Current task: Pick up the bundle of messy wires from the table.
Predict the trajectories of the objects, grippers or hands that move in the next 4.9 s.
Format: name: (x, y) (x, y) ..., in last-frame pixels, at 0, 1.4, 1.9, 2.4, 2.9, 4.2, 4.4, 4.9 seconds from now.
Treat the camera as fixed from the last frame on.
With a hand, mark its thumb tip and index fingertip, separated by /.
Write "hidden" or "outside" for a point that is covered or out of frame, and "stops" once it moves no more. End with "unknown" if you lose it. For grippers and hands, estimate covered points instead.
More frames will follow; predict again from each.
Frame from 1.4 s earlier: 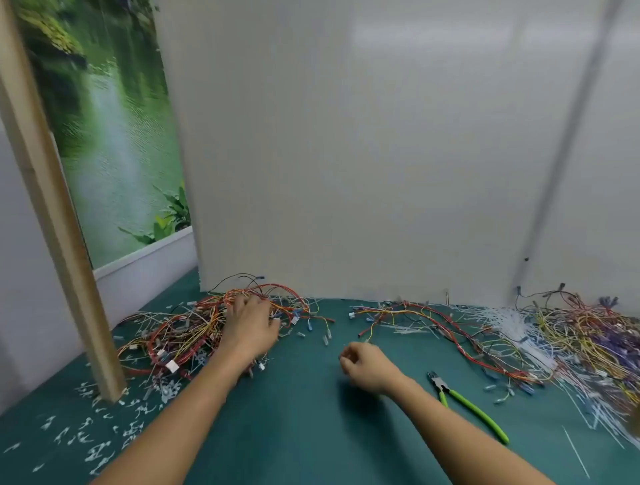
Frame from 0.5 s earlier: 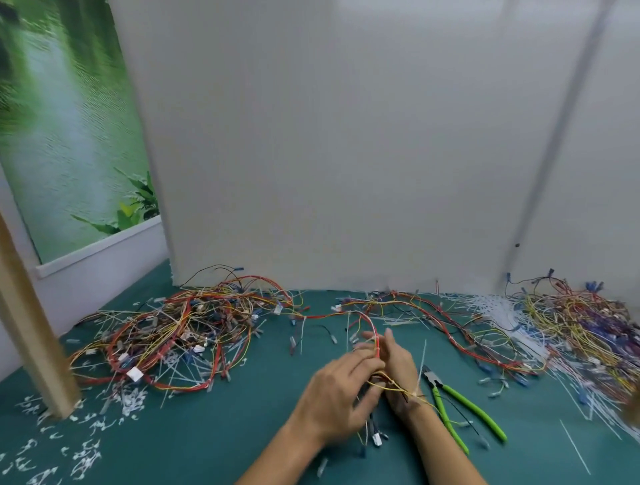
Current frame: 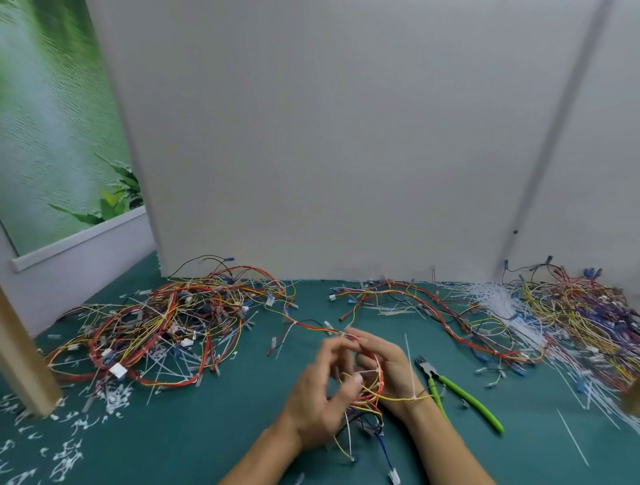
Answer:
multicolored wire harness with zip ties: (372, 392) (421, 392) (422, 394) (420, 394) (418, 395) (426, 398) (421, 395) (417, 397)
left hand: (358, 375)/(357, 351) (309, 337)/(292, 310) (306, 329)/(304, 351) (302, 334)/(314, 341) (306, 333)/(313, 352) (257, 323)/(280, 322) (261, 322)/(275, 315) (248, 321)/(263, 305)
right hand: (357, 342)/(343, 338) (411, 323)/(410, 325) (405, 326)/(410, 334) (398, 327)/(396, 330) (395, 327)/(394, 329) (407, 327)/(416, 341) (400, 328)/(400, 334) (392, 330)/(388, 337)

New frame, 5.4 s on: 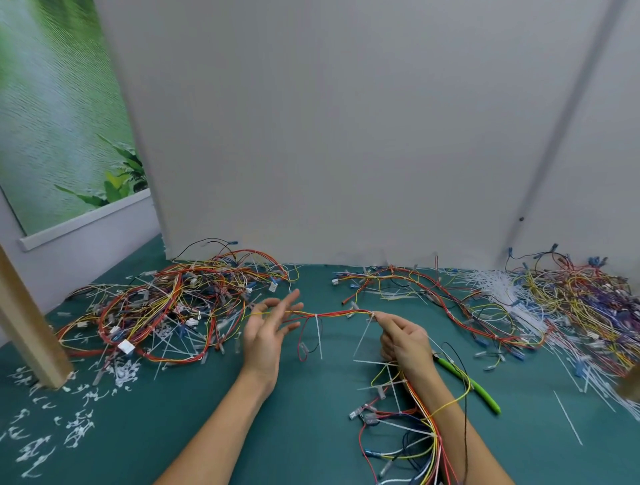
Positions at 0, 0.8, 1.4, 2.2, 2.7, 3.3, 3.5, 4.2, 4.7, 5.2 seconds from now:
multicolored wire harness with zip ties: (405, 381) (411, 383) (414, 382) (423, 379) (407, 374) (399, 384) (399, 384) (394, 387) (393, 381) (389, 376)
left hand: (290, 298)/(288, 300) (312, 325)/(322, 310) (308, 315)/(316, 320) (261, 303)/(270, 311) (339, 335)/(355, 343) (303, 313)/(309, 306) (297, 310)/(300, 297) (324, 326)/(325, 319) (330, 327)/(334, 335) (322, 324)/(329, 332)
right hand: (376, 316)/(368, 321) (385, 309)/(384, 329) (393, 310)/(384, 315) (413, 311)/(416, 319) (386, 309)/(381, 309) (355, 327)/(344, 326) (354, 328)/(343, 329) (343, 333)/(335, 338) (346, 337)/(336, 340) (349, 325)/(340, 343)

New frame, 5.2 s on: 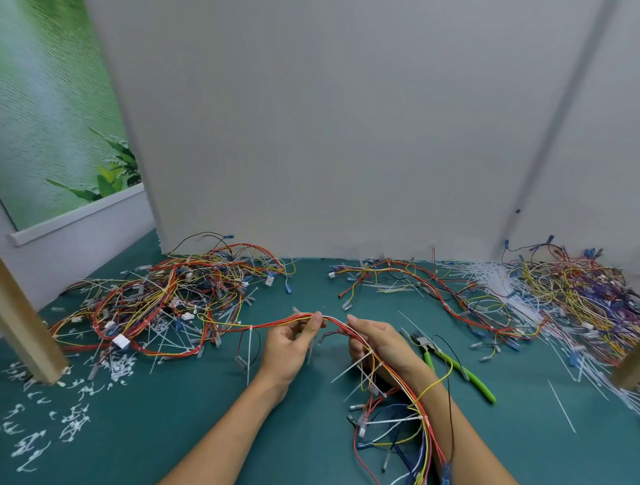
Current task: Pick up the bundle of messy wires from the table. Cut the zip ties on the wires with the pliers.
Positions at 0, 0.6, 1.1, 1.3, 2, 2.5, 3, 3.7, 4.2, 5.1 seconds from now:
multicolored wire harness with zip ties: (385, 367) (384, 367) (382, 366) (382, 366) (383, 368) (382, 364) (366, 356) (340, 338) (339, 340) (342, 333)
left hand: (318, 316)/(325, 325) (310, 311)/(316, 322) (304, 313)/(306, 323) (303, 314)/(311, 322) (304, 308)/(311, 318) (336, 324)/(332, 341) (334, 336)/(337, 345) (323, 326)/(330, 333) (322, 327)/(328, 337) (341, 338)/(331, 348)
right hand: (345, 318)/(337, 335) (341, 336)/(339, 340) (341, 334)/(335, 336) (341, 333)/(336, 337) (339, 336)/(336, 339) (349, 321)/(338, 329) (345, 319)/(335, 313) (336, 336)/(331, 330) (334, 339)/(328, 333) (339, 334)/(334, 328)

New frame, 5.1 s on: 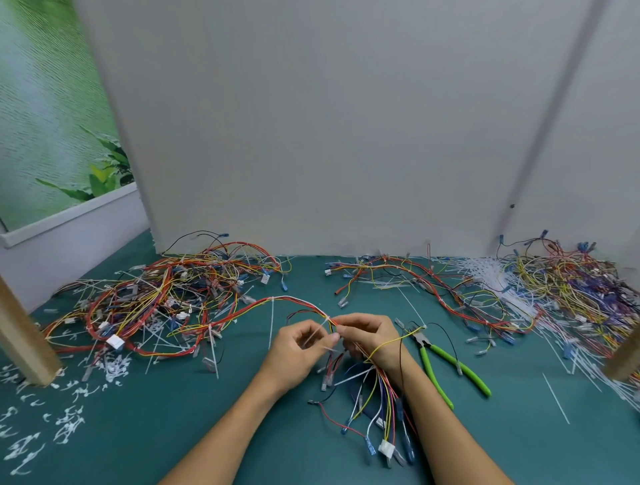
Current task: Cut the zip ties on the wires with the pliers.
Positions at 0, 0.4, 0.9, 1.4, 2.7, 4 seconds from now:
multicolored wire harness with zip ties: (338, 330) (337, 325) (337, 324) (338, 320) (337, 317) (324, 310)
left hand: (337, 334)/(328, 345) (330, 337)/(327, 341) (332, 336)/(326, 343) (331, 334)/(326, 342) (332, 339)/(337, 335) (306, 313)/(311, 311)

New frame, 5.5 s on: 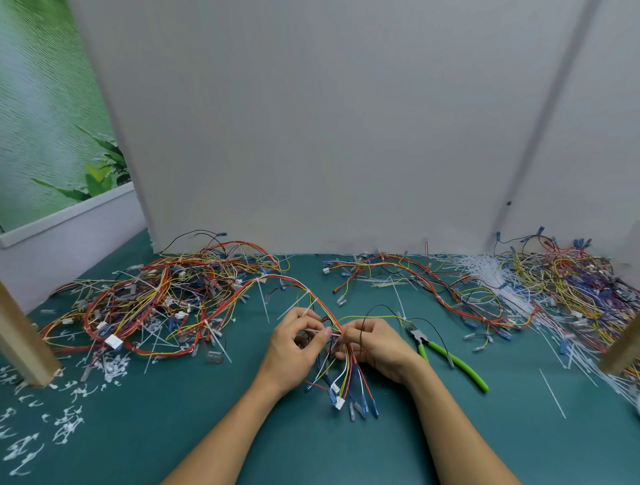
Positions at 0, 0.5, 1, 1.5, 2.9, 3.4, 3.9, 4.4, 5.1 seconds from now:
multicolored wire harness with zip ties: (322, 305) (324, 305) (322, 306) (322, 307) (307, 304) stops
left hand: (328, 329)/(326, 335) (331, 330)/(327, 335) (318, 323)/(319, 330) (318, 320)/(317, 328) (327, 323)/(331, 323) (321, 326)/(326, 321) (321, 324)/(320, 325) (320, 326)/(319, 330) (316, 323)/(315, 329)
right hand: (337, 338)/(336, 339) (338, 340)/(335, 345) (334, 334)/(333, 336) (335, 330)/(332, 332) (327, 338)/(325, 347) (316, 324)/(327, 319) (325, 318)/(325, 323) (323, 321)/(326, 331) (335, 312)/(342, 331)

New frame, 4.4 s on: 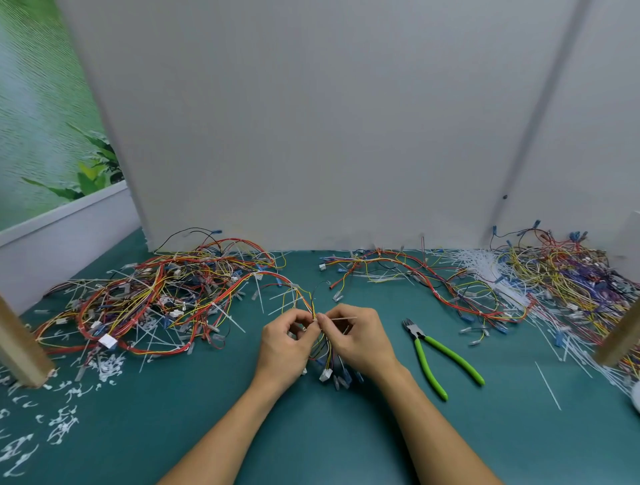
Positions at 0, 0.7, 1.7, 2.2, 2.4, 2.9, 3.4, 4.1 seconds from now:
green-handled cutting pliers: (426, 341) (426, 341) (426, 341) (426, 341) (426, 341) (426, 341) (427, 337) (366, 302)
left hand: (316, 323)/(315, 326) (312, 319)/(311, 326) (308, 321)/(307, 327) (305, 322)/(307, 323) (307, 321)/(308, 325) (306, 319)/(305, 333) stops
right hand: (319, 317)/(322, 328) (331, 308)/(338, 327) (325, 319)/(331, 330) (327, 314)/(333, 329) (330, 310)/(333, 325) (390, 319)/(427, 315) (402, 314)/(407, 319) (371, 280)/(363, 272)

